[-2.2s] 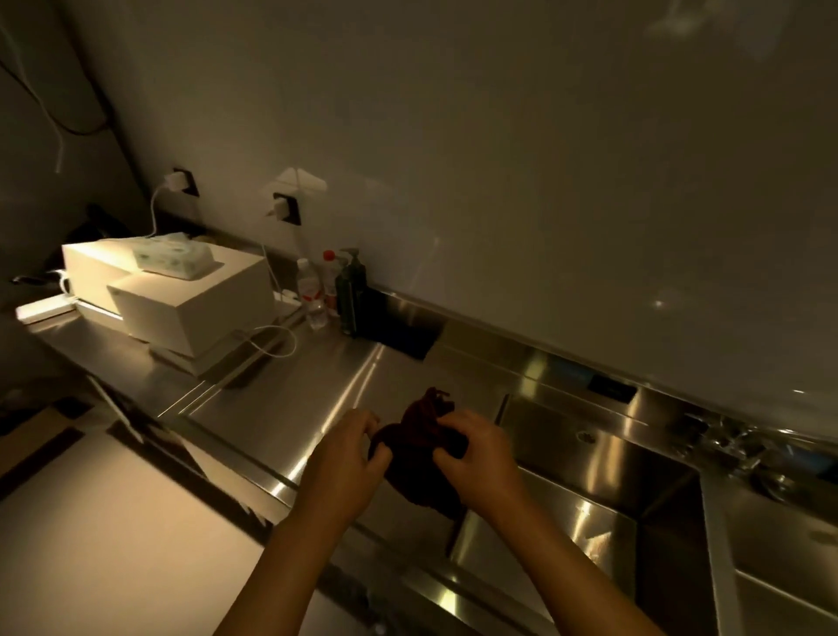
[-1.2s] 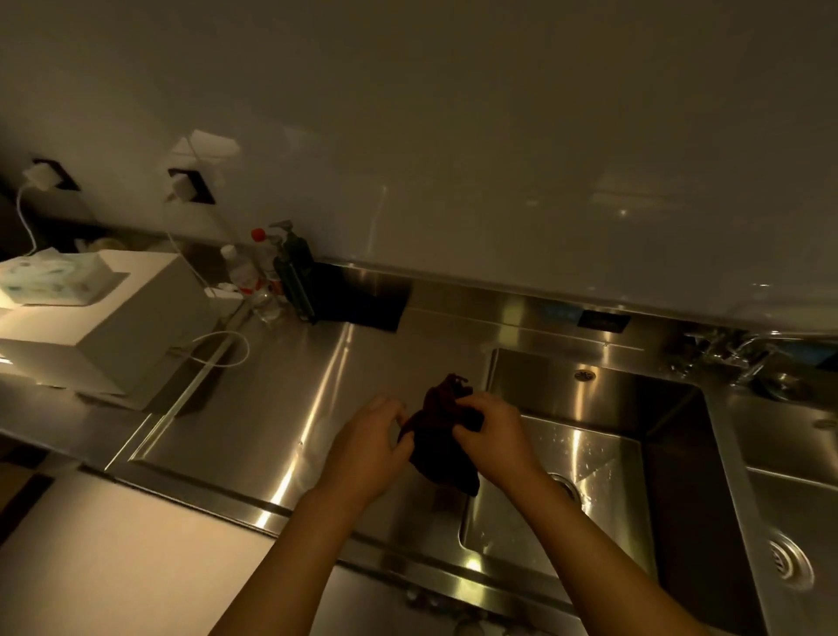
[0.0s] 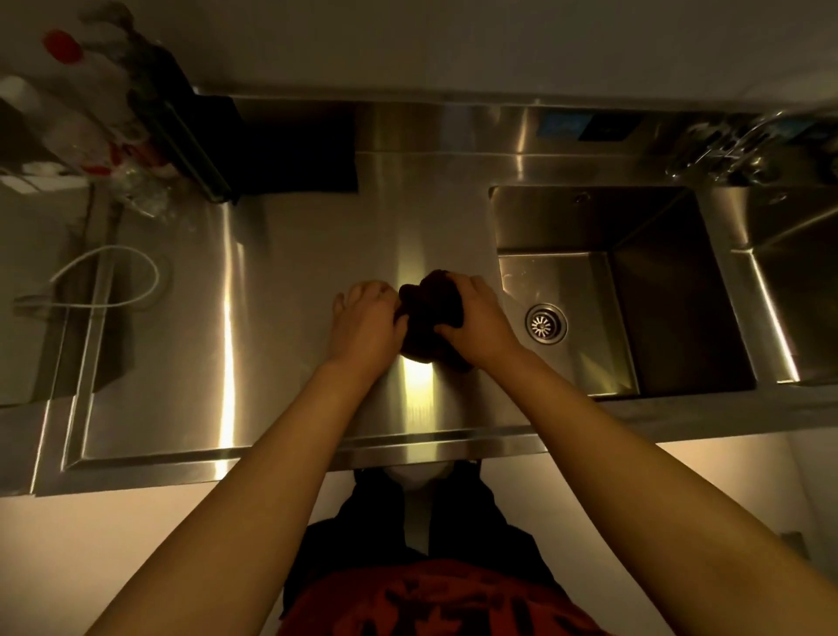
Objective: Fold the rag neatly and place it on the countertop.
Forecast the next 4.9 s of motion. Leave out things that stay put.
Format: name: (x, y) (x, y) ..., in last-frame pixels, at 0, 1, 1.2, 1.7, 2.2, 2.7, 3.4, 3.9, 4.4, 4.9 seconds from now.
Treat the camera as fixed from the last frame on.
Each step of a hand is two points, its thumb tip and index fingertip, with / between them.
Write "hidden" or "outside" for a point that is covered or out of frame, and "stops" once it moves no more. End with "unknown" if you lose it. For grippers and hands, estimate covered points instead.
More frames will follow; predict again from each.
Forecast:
dark red rag: (427, 319) (436, 345) (441, 367) (440, 382) (451, 312) (448, 288) (433, 327) (435, 327) (438, 313) (436, 302)
left hand: (402, 316)/(395, 308) (414, 351)/(416, 312) (400, 356)/(409, 329) (388, 347)/(386, 328) (372, 218)/(368, 214) (430, 307)/(422, 284) (409, 385)/(402, 374) (371, 261)/(366, 237) (372, 220)/(363, 220) (358, 181)/(350, 196)
right hand: (442, 328)/(445, 282) (459, 341)/(453, 311) (474, 362)/(471, 355) (435, 333)/(427, 313) (505, 256)/(498, 244) (482, 295)/(476, 271) (460, 349)/(457, 350) (445, 238)/(436, 211) (478, 210)/(481, 201) (483, 201)/(492, 193)

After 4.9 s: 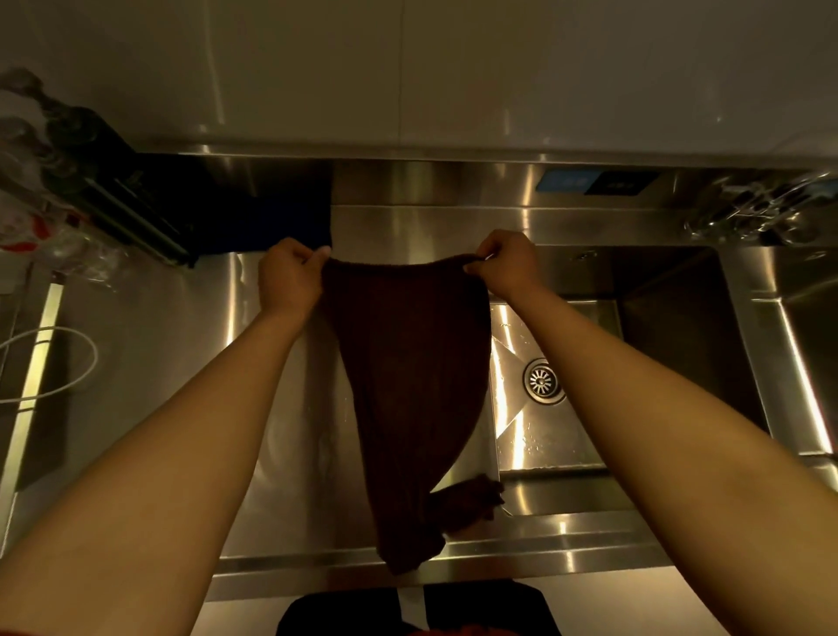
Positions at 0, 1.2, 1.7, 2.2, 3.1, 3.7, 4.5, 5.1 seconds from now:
dark red rag: (411, 387) (406, 384) (404, 397) (406, 392) (413, 404) (403, 367) (408, 378) (407, 392)
left hand: (324, 249)/(315, 265) (387, 551)/(401, 494) (366, 527)/(380, 518) (436, 503)/(440, 502) (347, 432)/(335, 392) (381, 423)/(367, 372) (338, 504)/(346, 498) (360, 506)/(359, 469)
right hand: (469, 270)/(480, 261) (453, 503)/(454, 493) (483, 530)/(481, 528) (464, 491)/(450, 464) (511, 379)/(485, 380) (454, 376)/(450, 351) (517, 489)/(491, 471) (439, 484)/(436, 451)

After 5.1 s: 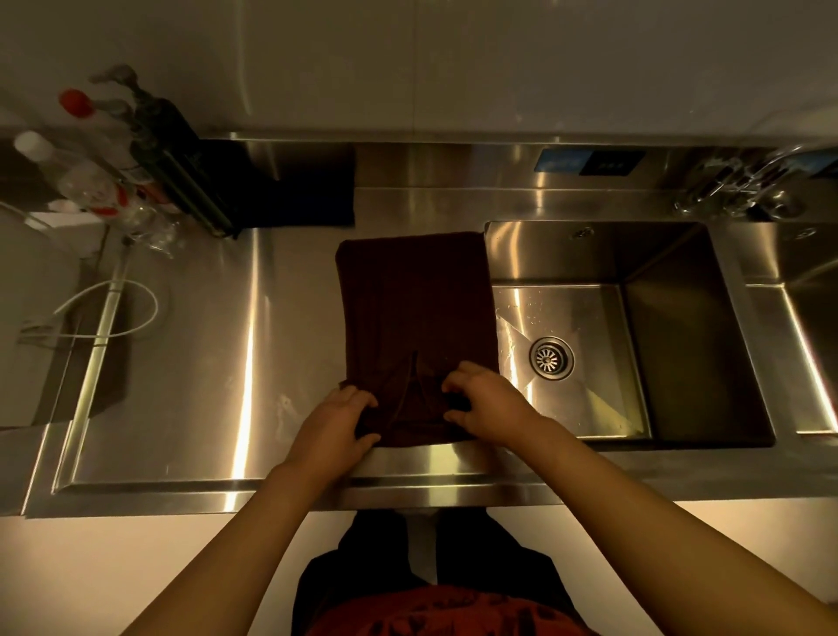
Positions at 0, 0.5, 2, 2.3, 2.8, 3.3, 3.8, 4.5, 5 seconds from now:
dark red rag: (419, 338) (419, 340) (418, 324) (420, 323) (421, 324) (420, 326) (419, 340) (416, 304) (413, 279)
left hand: (377, 436)/(377, 405) (358, 387)/(361, 381) (333, 277)/(333, 262) (365, 349)/(362, 326) (363, 431)/(363, 405) (340, 425)/(349, 412) (335, 448)/(342, 440) (326, 324)/(335, 315) (323, 248)/(333, 243)
right hand: (447, 416)/(445, 390) (469, 371)/(461, 365) (484, 267)/(492, 255) (477, 324)/(489, 310) (496, 405)/(507, 387) (505, 409)/(501, 398) (507, 425)/(505, 415) (501, 304)/(497, 295) (490, 238)/(485, 229)

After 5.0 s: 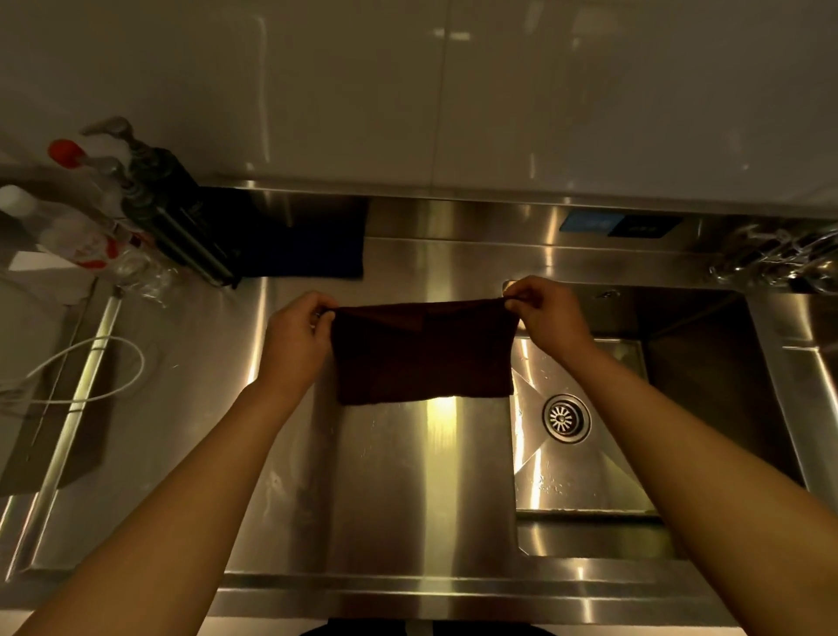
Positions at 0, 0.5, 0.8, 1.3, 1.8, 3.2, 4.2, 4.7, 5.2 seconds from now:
dark red rag: (423, 351) (422, 350) (421, 347) (422, 356) (413, 443) (417, 444) (412, 420) (409, 457) (400, 474)
left hand: (326, 315)/(337, 309) (317, 308)/(322, 299) (385, 383)/(391, 364) (350, 411)/(362, 399) (376, 535)/(385, 525) (379, 394)/(382, 400) (329, 489)/(342, 468) (317, 531)/(343, 505) (302, 551)/(328, 534)
right hand: (510, 307)/(505, 298) (498, 306)/(498, 286) (467, 387)/(464, 366) (487, 408)/(484, 400) (507, 476)/(495, 464) (514, 413)/(512, 403) (388, 527)/(388, 501) (369, 585)/(372, 571) (401, 556)/(398, 543)

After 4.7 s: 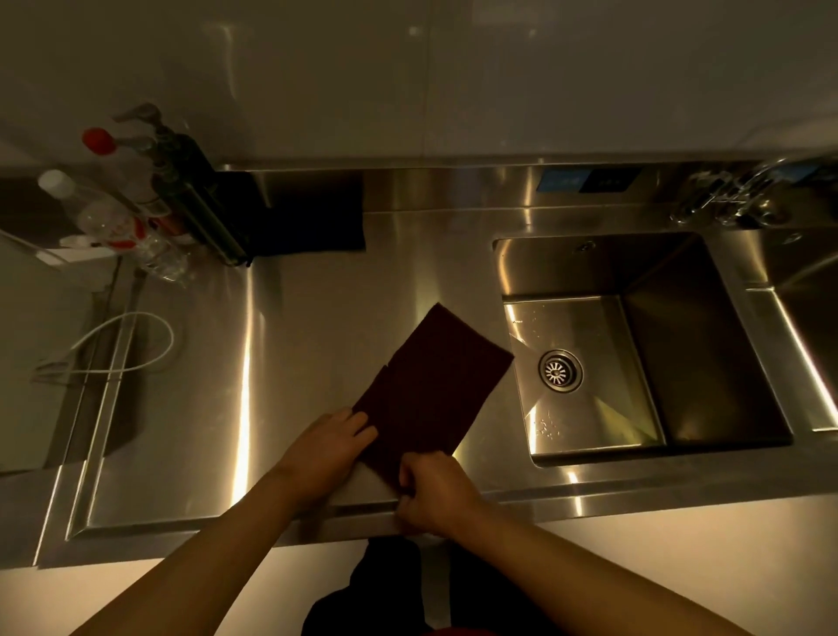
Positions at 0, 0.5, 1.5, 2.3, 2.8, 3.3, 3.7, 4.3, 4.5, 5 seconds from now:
dark red rag: (427, 393) (421, 407) (412, 420) (432, 336) (432, 331) (431, 331) (432, 330) (444, 368) (450, 412) (449, 399)
left hand: (351, 468)/(372, 442) (340, 484)/(362, 466) (418, 329)/(422, 323) (380, 267)/(383, 264) (392, 333)/(397, 330) (408, 421)/(408, 400) (426, 405)/(417, 382) (416, 457)/(428, 445) (423, 496)/(437, 485) (411, 435)/(426, 422)
right hand: (405, 503)/(407, 489) (431, 474)/(427, 463) (490, 365)/(492, 359) (468, 259)/(465, 252) (470, 340)/(468, 331) (479, 404)/(469, 392) (475, 401)/(471, 389) (497, 440)/(493, 434) (503, 491)/(503, 487) (499, 416)/(490, 412)

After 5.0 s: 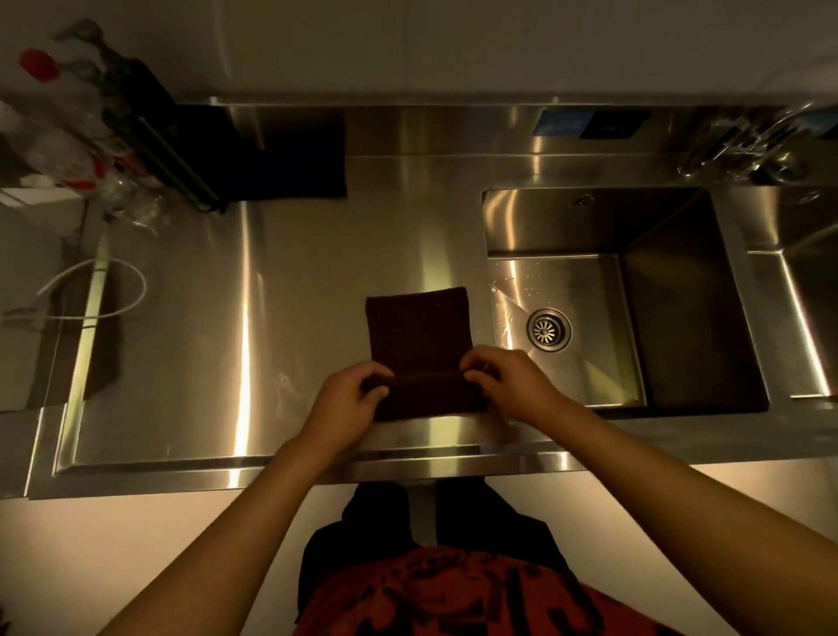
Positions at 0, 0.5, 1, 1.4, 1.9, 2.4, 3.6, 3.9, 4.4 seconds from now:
dark red rag: (422, 357) (421, 336) (419, 336) (418, 337) (373, 294) (305, 226) (300, 190) (297, 199) (297, 199)
dark green pump bottle: (157, 160) (157, 160) (157, 160) (157, 160) (157, 160) (157, 160) (157, 160) (152, 140) (161, 143)
dark green pump bottle: (160, 114) (160, 114) (160, 114) (160, 114) (160, 114) (160, 114) (160, 114) (160, 114) (155, 93)
left hand: (383, 390)/(397, 378) (370, 310)/(382, 297) (389, 316)/(378, 289) (379, 321)/(378, 309) (330, 294)/(325, 283) (251, 210)/(246, 195) (262, 191)/(259, 166) (170, 167)/(156, 138) (159, 134)/(120, 105)
right hand: (471, 375)/(463, 371) (461, 294)/(451, 287) (443, 313)/(446, 289) (454, 320)/(456, 309) (408, 281)/(409, 267) (328, 204)/(328, 189) (303, 183)/(300, 150) (196, 123)/(191, 78) (109, 86)/(97, 62)

